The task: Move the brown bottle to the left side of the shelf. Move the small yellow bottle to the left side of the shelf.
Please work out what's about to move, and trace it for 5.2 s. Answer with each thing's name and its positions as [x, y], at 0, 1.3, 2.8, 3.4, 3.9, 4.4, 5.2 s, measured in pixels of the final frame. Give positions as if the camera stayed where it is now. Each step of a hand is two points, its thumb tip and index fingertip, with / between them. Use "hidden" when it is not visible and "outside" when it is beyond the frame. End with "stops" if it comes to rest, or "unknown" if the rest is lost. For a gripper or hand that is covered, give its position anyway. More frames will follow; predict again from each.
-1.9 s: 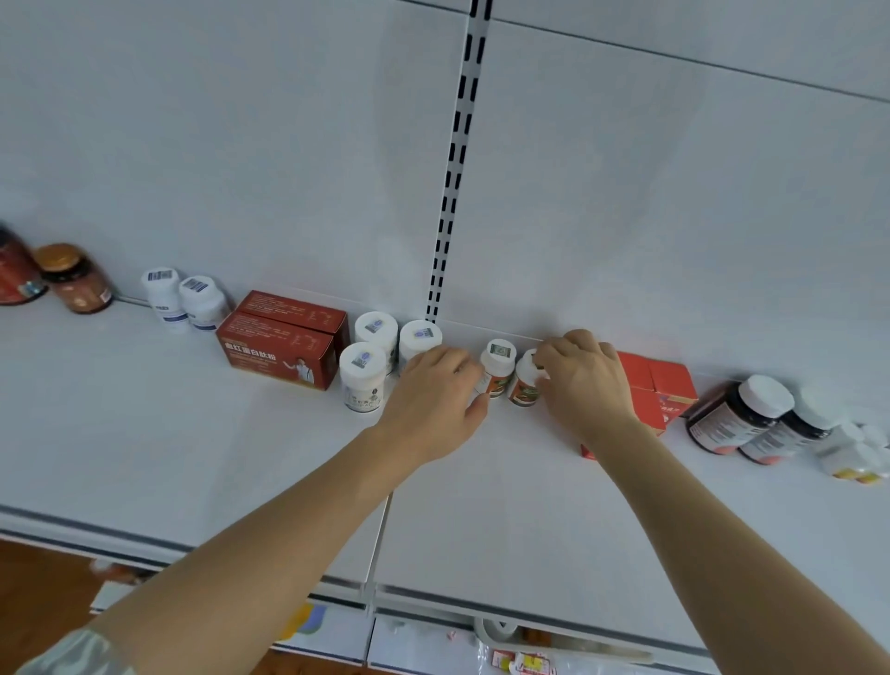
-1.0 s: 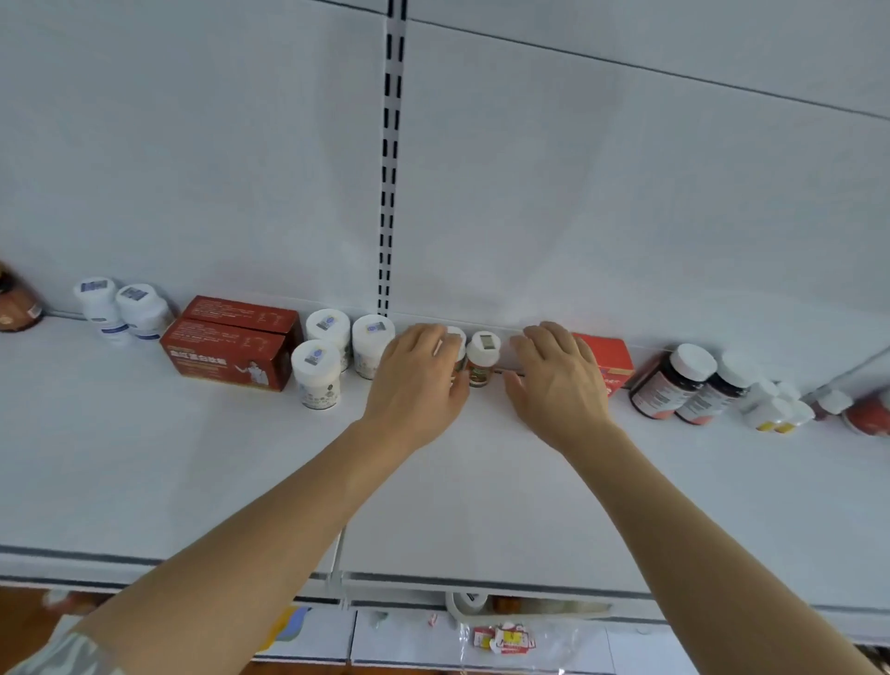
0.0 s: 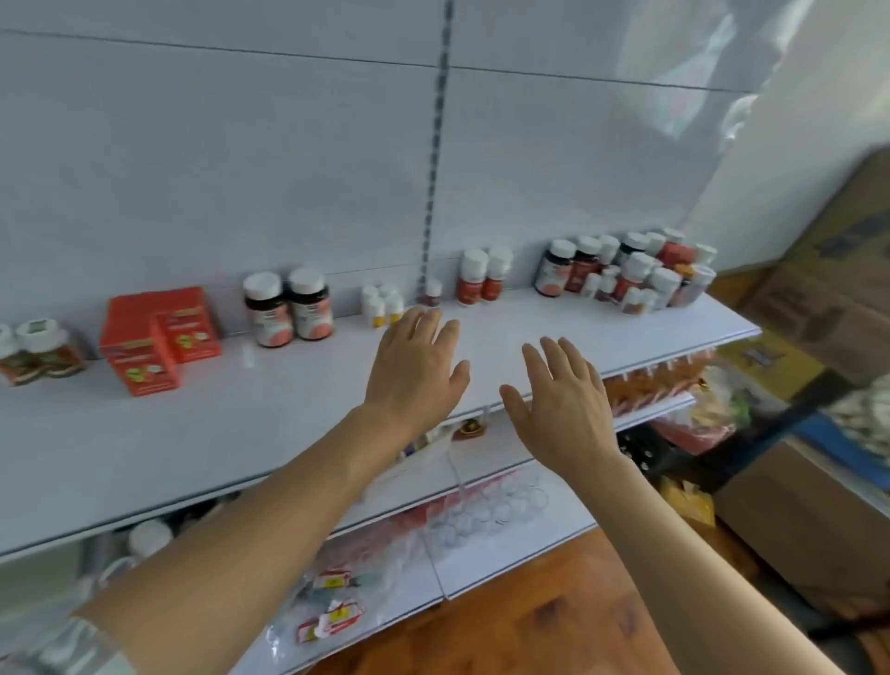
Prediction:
small brown bottle with white cap: hidden [644, 297] [532, 323] [466, 300] [450, 301] [449, 304] [443, 301]
small white bottle with yellow label: hidden [653, 302] [541, 321] [495, 311] [481, 308] [480, 310] [458, 303]
left hand: [462, 358]/[449, 319] [650, 300]/[642, 291] [534, 312]/[529, 302] [467, 297]/[466, 289] [448, 299]/[447, 293] [441, 301]/[444, 297] [431, 288]/[425, 278]
right hand: [507, 385]/[532, 346] [661, 308]/[658, 290] [551, 315]/[543, 302] [505, 307]/[496, 296] [491, 302]/[482, 292] [489, 304]/[480, 293] [467, 293]/[460, 283]

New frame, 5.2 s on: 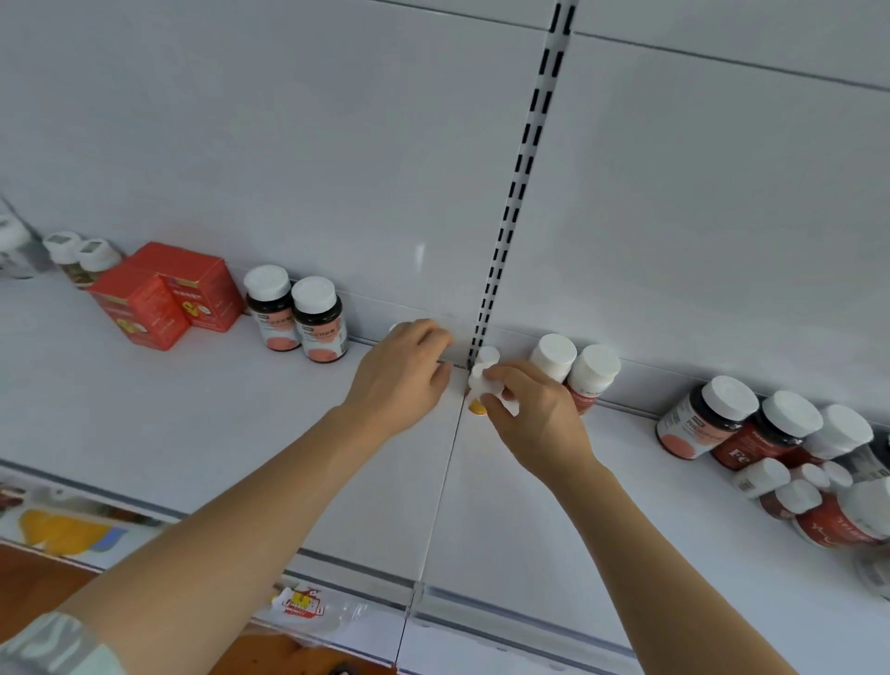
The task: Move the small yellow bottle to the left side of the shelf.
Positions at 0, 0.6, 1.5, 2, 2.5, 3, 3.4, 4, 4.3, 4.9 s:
small white bottle with yellow label: [483, 397] [384, 387] [378, 382] stops
small white bottle with yellow label: [761, 477] [761, 477] [761, 477] [761, 477] [761, 477] [761, 477] [760, 485] [758, 496] [731, 498] [599, 489]
small brown bottle with white cap: [790, 500] [790, 500] [790, 500] [790, 500] [790, 500] [790, 500] [772, 499] [785, 525] [786, 522] [636, 507]
left hand: [443, 364]/[444, 346] [336, 384]/[342, 364] [333, 379]/[337, 365] [420, 408]/[428, 377] [661, 527]/[661, 477] [766, 513]/[770, 483] [746, 487]/[777, 464] [769, 495]/[773, 474] [740, 487]/[748, 462] [607, 479]/[618, 450]
right hand: [491, 394]/[489, 376] [387, 394]/[387, 377] [386, 390]/[386, 371] [473, 428]/[490, 401] [735, 571]/[759, 543] [802, 553]/[812, 520] [795, 537]/[786, 499] [811, 539]/[799, 521] [817, 520]/[800, 495] [646, 496]/[639, 474]

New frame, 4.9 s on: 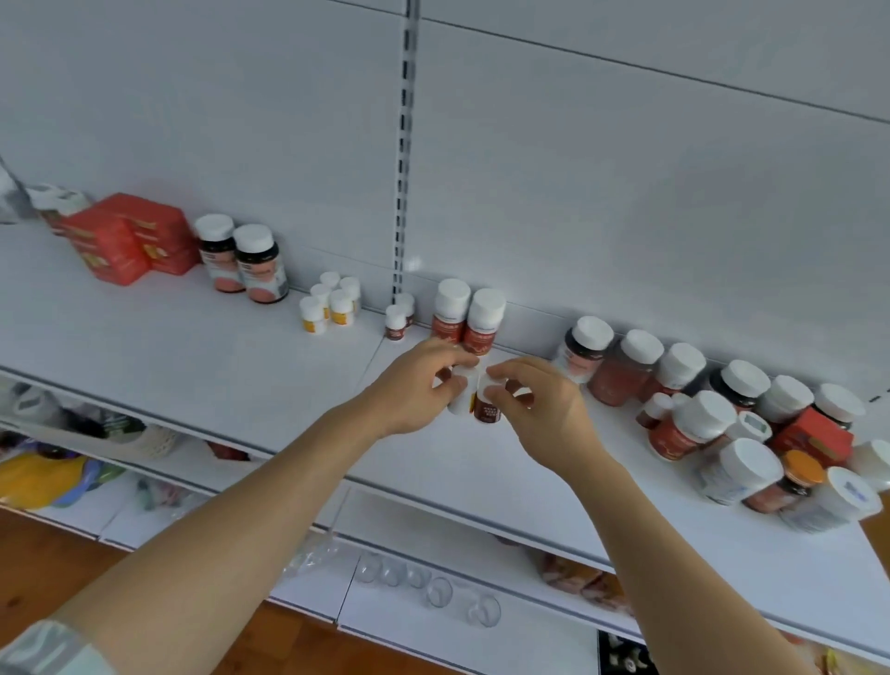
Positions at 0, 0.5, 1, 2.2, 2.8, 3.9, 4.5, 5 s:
small white bottle with yellow label: [463, 390] [327, 354] [313, 330] [324, 315] [326, 313] [335, 325] [331, 323] [329, 322]
small brown bottle with white cap: [488, 402] [379, 363] [383, 340] [375, 335] hidden hidden hidden hidden
left hand: [463, 376]/[477, 357] [323, 340]/[334, 327] [305, 320]/[313, 316] [317, 301]/[325, 291] [313, 281]/[324, 262] [264, 298]/[284, 287] [267, 300]/[283, 291] [349, 315]/[363, 303]
right hand: [493, 390]/[490, 374] [379, 351]/[379, 346] [386, 334]/[383, 331] [371, 314]/[372, 306] [320, 307]/[318, 289] [343, 327]/[339, 329] [339, 327]/[332, 322] [413, 352]/[420, 346]

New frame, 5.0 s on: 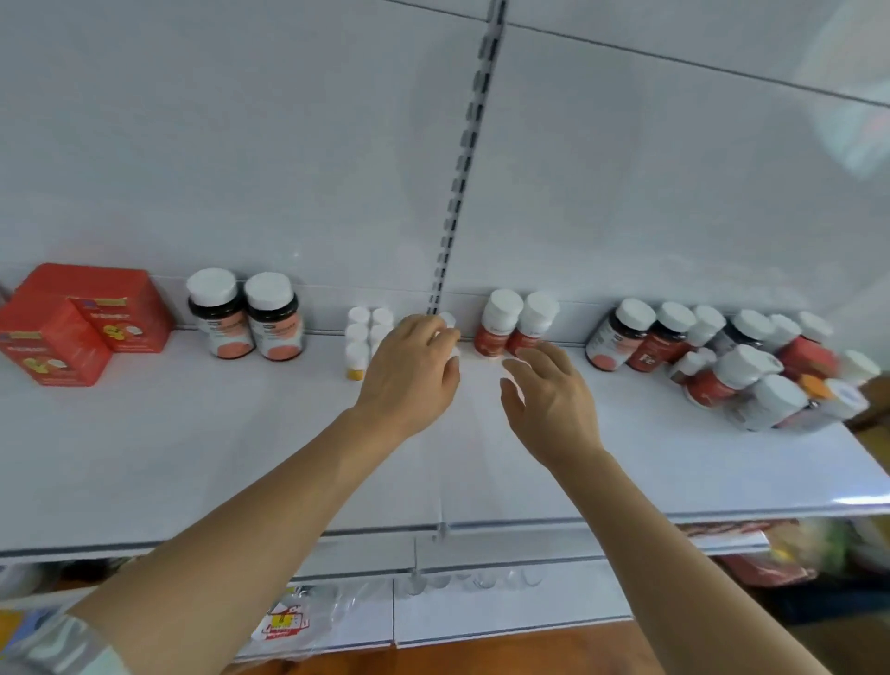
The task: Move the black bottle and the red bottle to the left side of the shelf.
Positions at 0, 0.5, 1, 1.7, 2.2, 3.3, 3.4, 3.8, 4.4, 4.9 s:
black bottle with white and peach label: [619, 334] [619, 334] [630, 338] [624, 341] [606, 376] [247, 430] [223, 409] [206, 364] [224, 353] [226, 352]
red Fe supplement bottle: [661, 337] [661, 337] [661, 337] [662, 343] [674, 362] [323, 424] [306, 402] [279, 373] [252, 384] [255, 378]
left hand: [446, 358]/[449, 339] [660, 390]/[654, 374] [646, 349]/[644, 318] [651, 333]/[642, 312] [656, 335]/[630, 322] [244, 414]/[223, 371] [221, 396]/[202, 354] [193, 350]/[183, 314] [202, 335]/[200, 301] [205, 336]/[204, 301]
right hand: [516, 378]/[515, 369] [721, 423]/[719, 413] [736, 364]/[719, 364] [682, 329]/[678, 313] [693, 336]/[683, 315] [316, 411]/[308, 370] [304, 397]/[293, 356] [274, 366]/[267, 334] [242, 376]/[247, 343] [247, 370]/[248, 337]

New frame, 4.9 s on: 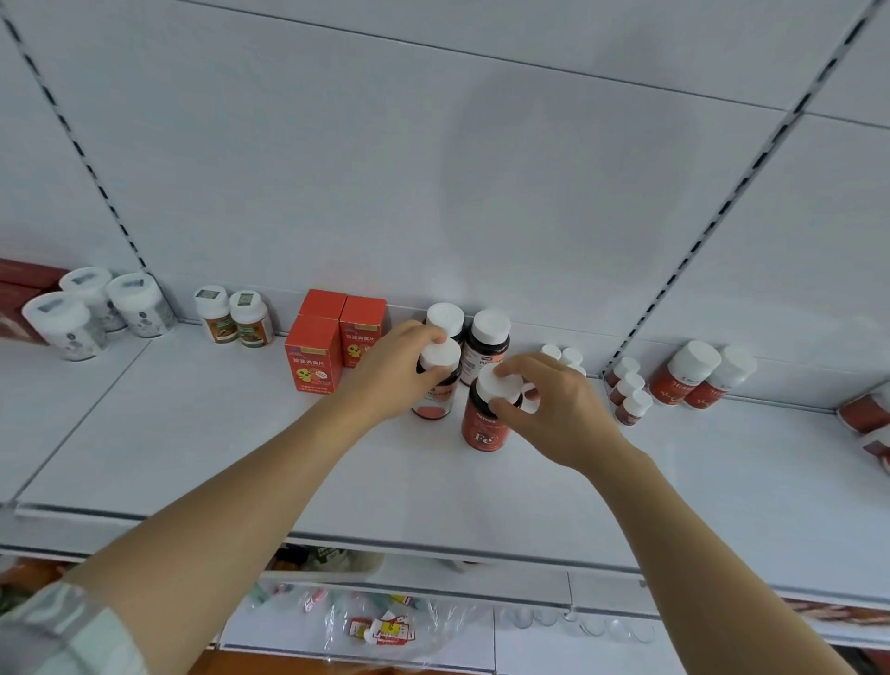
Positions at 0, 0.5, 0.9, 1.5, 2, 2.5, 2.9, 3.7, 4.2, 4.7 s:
red Fe supplement bottle: [491, 409] [500, 409] [420, 426] outside outside outside outside outside stops
left hand: [445, 367]/[441, 334] [436, 361]/[427, 330] [348, 391]/[333, 366] outside outside outside outside outside outside outside
right hand: [497, 402]/[499, 373] [506, 401]/[506, 371] [425, 411]/[426, 381] outside outside outside outside outside outside outside

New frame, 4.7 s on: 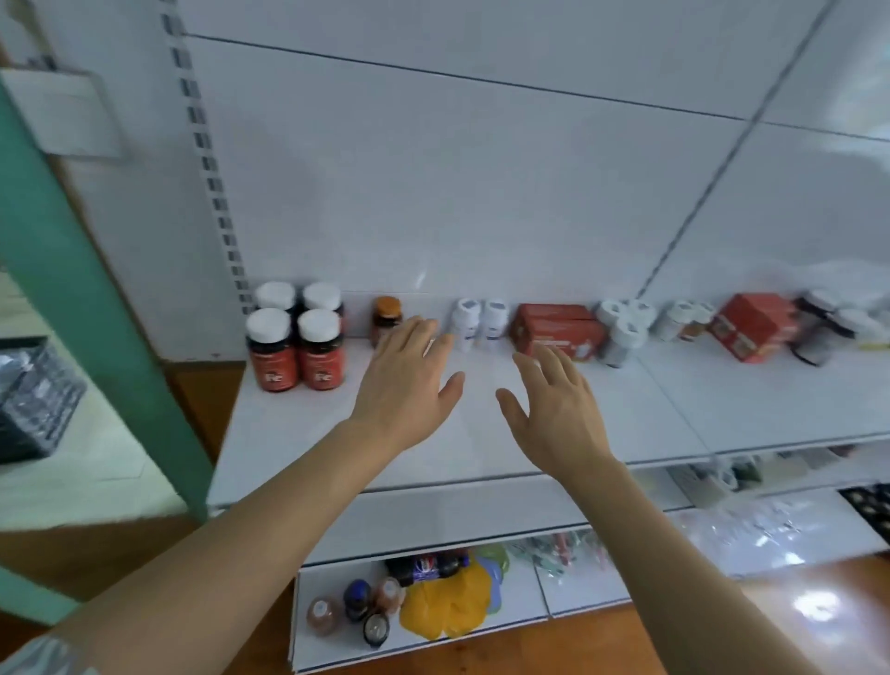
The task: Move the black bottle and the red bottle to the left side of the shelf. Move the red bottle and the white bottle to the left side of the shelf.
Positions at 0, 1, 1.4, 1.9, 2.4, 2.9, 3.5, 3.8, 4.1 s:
left hand: [456, 373]/[440, 341] outside outside outside outside outside outside outside outside
right hand: [504, 391]/[523, 358] outside outside outside outside outside outside outside outside

